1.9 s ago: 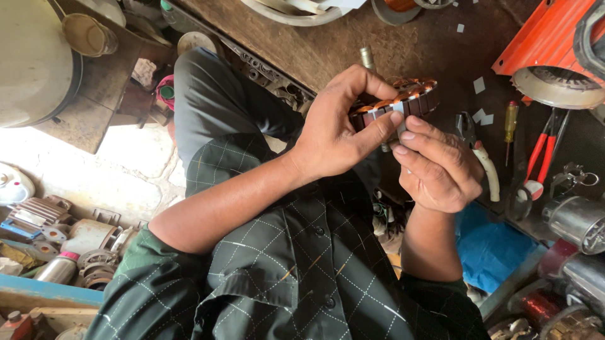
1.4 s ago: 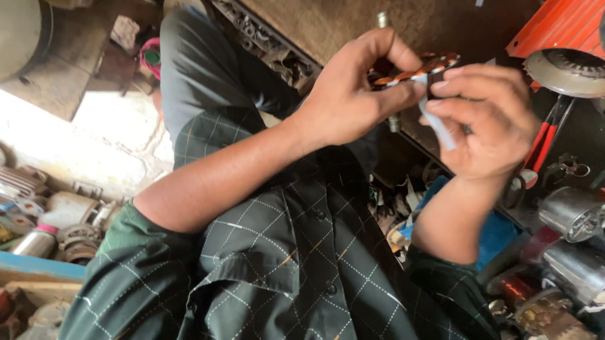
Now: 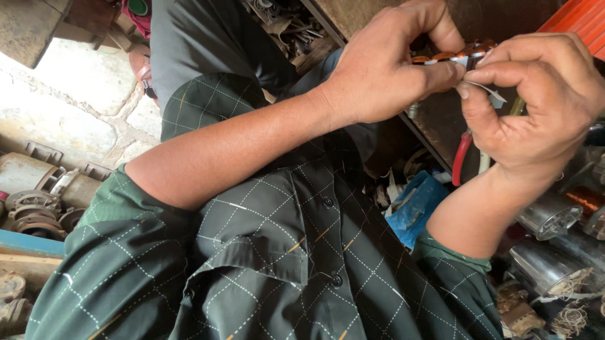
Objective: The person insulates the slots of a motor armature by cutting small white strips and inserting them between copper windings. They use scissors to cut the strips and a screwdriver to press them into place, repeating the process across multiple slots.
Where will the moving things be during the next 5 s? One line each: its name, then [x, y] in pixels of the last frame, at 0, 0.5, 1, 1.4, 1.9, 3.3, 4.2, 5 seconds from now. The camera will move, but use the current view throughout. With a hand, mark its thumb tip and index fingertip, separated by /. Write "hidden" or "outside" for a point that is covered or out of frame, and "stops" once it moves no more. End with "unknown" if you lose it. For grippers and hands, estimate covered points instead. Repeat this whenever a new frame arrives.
copper-wound motor armature: [450, 59] [481, 86] [471, 91] [484, 98] [491, 90] [496, 86] [496, 91] [487, 91]
long white insulation strip: [484, 90] [489, 84] [403, 73] [450, 87] [440, 78] [446, 97] hidden outside
large dark metal scissors: [534, 172] [534, 172] [534, 172] [499, 177] [517, 197] [400, 129] [390, 128] [471, 8]
small white insulation piece: hidden hidden hidden hidden hidden hidden [510, 111] [488, 118]
left hand: [453, 75]/[444, 56] [478, 112]/[495, 85] [459, 112]/[453, 110] [482, 121]/[489, 119] [487, 110]/[490, 107] [501, 104]/[497, 102] [495, 106]/[497, 105] [474, 123]/[475, 120]
right hand: [471, 92]/[484, 76] [534, 108]/[528, 99] [502, 169]/[510, 168] [461, 193]/[480, 189] [454, 219]/[454, 211] [365, 165]/[363, 161] [363, 160]/[361, 164] [479, 126]/[507, 111]

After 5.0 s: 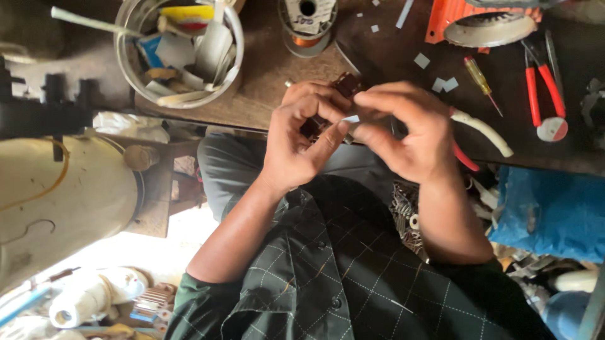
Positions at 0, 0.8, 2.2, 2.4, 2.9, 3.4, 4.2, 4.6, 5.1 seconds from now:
copper-wound motor armature: [331, 106] [306, 102] [291, 86] [290, 87] [290, 90] [304, 90] [272, 98] [287, 92] [304, 111]
small white insulation piece: [351, 119] [344, 96] [306, 91] [304, 91] [303, 98] [319, 101] [324, 82] [318, 97] [310, 120]
left hand: [345, 128]/[341, 127] [322, 125]/[297, 79] [305, 106]/[286, 64] [301, 110]/[283, 67] [304, 116]/[284, 65] [307, 130]/[296, 73] [298, 113]/[275, 67] [303, 110]/[291, 71] [313, 128]/[299, 98]
right hand: [365, 124]/[370, 102] [345, 94]/[356, 92] [306, 86]/[309, 91] [306, 86]/[305, 90] [307, 103]/[302, 105] [330, 104]/[323, 94] [308, 112]/[307, 102] [311, 93]/[316, 84] [336, 120]/[338, 105]

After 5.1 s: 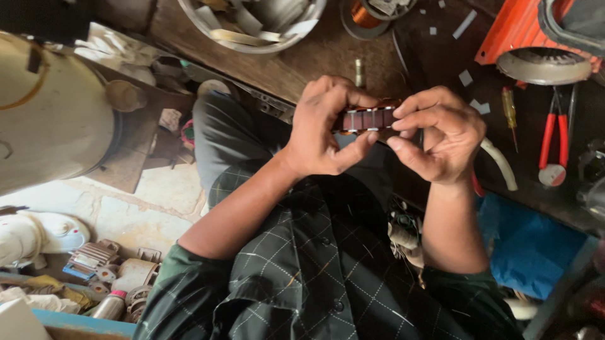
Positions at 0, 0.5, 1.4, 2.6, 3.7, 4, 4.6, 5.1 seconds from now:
copper-wound motor armature: [367, 119] [376, 119] [403, 108] [398, 111] [396, 112] [395, 111] [389, 110] [389, 113]
yellow-handled screwdriver: [510, 115] [510, 115] [553, 102] [442, 31] [441, 36] [480, 44] [476, 94] [473, 100]
small white insulation piece: [372, 130] [378, 130] [405, 123] [401, 124] [399, 125] stops
left hand: [372, 139]/[370, 105] [377, 135]/[376, 104] [404, 143]/[398, 93] [402, 140]/[396, 92] [400, 140]/[393, 95] [399, 141]/[390, 95] stops
right hand: [395, 137]/[402, 123] [405, 140]/[411, 128] [535, 122]/[543, 109] [426, 64]/[424, 57] [424, 68]/[422, 62] [445, 73]/[460, 53] [438, 97]/[470, 81] [433, 102]/[466, 86]

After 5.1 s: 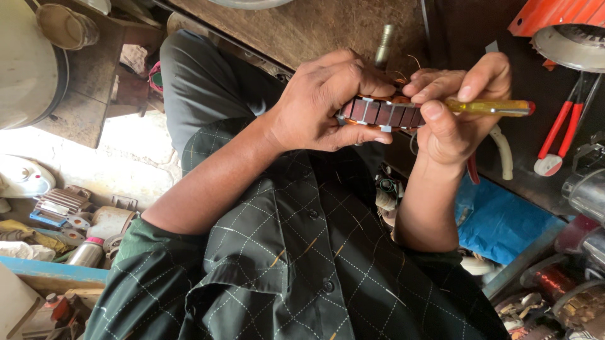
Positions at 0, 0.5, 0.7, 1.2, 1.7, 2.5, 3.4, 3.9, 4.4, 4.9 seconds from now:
copper-wound motor armature: [381, 112] [384, 113] [386, 117] [383, 118] [380, 116] [381, 118] [391, 103] [400, 112] [411, 113] [406, 111]
yellow-handled screwdriver: [475, 108] [474, 115] [478, 117] [474, 114] [474, 117] [477, 116] [486, 99] [483, 104] [405, 172] [397, 165]
small white insulation piece: [386, 128] [388, 129] [389, 134] [385, 134] [384, 131] [385, 134] [391, 117] [396, 125] hidden hidden
left hand: [385, 144]/[381, 93] [389, 145]/[385, 92] [388, 150]/[385, 95] [385, 149]/[383, 96] [384, 146]/[381, 96] [390, 144]/[386, 96] [397, 136]/[397, 88] [401, 139]/[401, 96] [398, 132]/[406, 101] [394, 130]/[405, 97]
right hand: [431, 99]/[470, 83] [430, 101]/[469, 89] [432, 97]/[468, 89] [429, 103]/[467, 91] [424, 101]/[463, 91] [426, 101]/[464, 91] [448, 82]/[481, 75] [460, 89]/[489, 81] [401, 131]/[412, 131] [399, 121]/[402, 126]

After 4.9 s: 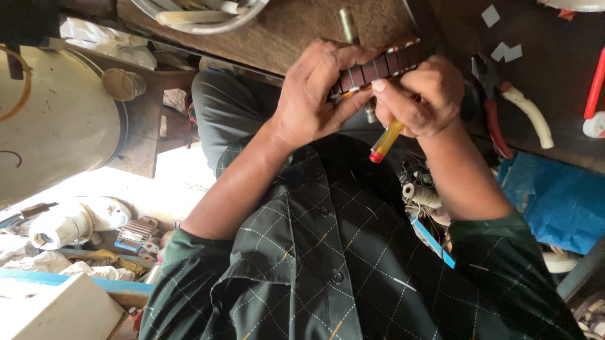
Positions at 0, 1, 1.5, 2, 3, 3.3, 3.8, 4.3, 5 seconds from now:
copper-wound motor armature: [374, 70] [378, 87] [378, 91] [371, 85] [363, 78] [359, 70] [363, 77] [367, 73] [363, 63]
large dark metal scissors: [427, 36] [427, 36] [427, 36] [427, 36] [440, 16] [446, 8] stops
yellow-handled screwdriver: [391, 133] [535, 84] [535, 84] [535, 84] [535, 84] [535, 84] [535, 84] hidden hidden
small white insulation piece: hidden hidden hidden hidden hidden hidden hidden [412, 76] [397, 64]
left hand: [371, 94]/[365, 55] [372, 113]/[364, 64] [373, 117]/[365, 70] [367, 114]/[356, 66] [360, 109]/[347, 58] [361, 100]/[349, 49] [371, 96]/[360, 58] [375, 89]/[367, 56] [372, 82]/[360, 43]
right hand: [377, 85]/[373, 86] [463, 29]/[469, 16] unknown

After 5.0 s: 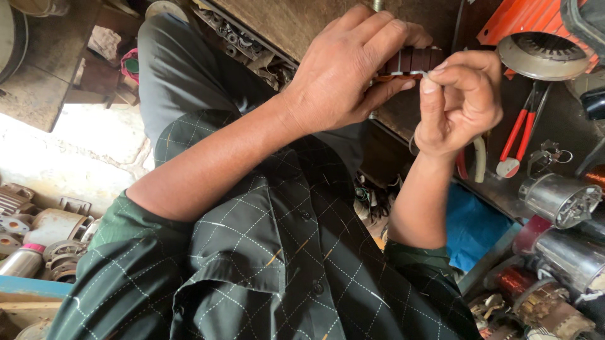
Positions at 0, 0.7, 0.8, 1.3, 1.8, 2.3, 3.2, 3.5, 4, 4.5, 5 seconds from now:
copper-wound motor armature: [406, 61] [403, 62] [402, 62] [408, 62] [408, 69] [381, 67] [406, 71] [407, 71] [429, 51] [438, 44] [432, 54]
small white insulation piece: [424, 75] [417, 74] [415, 73] [419, 75] [414, 80] hidden hidden [416, 83] [437, 69] [445, 62] [438, 73]
left hand: [405, 85]/[416, 37] [399, 86]/[414, 37] [399, 85]/[416, 36] [403, 86]/[420, 36] [408, 97]/[427, 46] [422, 97]/[422, 25] [411, 102]/[436, 37] [405, 94]/[423, 42] [418, 78]/[441, 26] [429, 73]/[452, 14] [426, 86]/[445, 28]
right hand: [429, 76]/[438, 73] [420, 75]/[426, 74] [419, 75]/[424, 74] [427, 82]/[428, 76] [427, 87]/[436, 77] [343, 51]/[347, 41] [404, 89]/[405, 79] [426, 88]/[422, 89] [445, 69]/[442, 72] [455, 63]/[455, 60] [448, 75]/[461, 64]

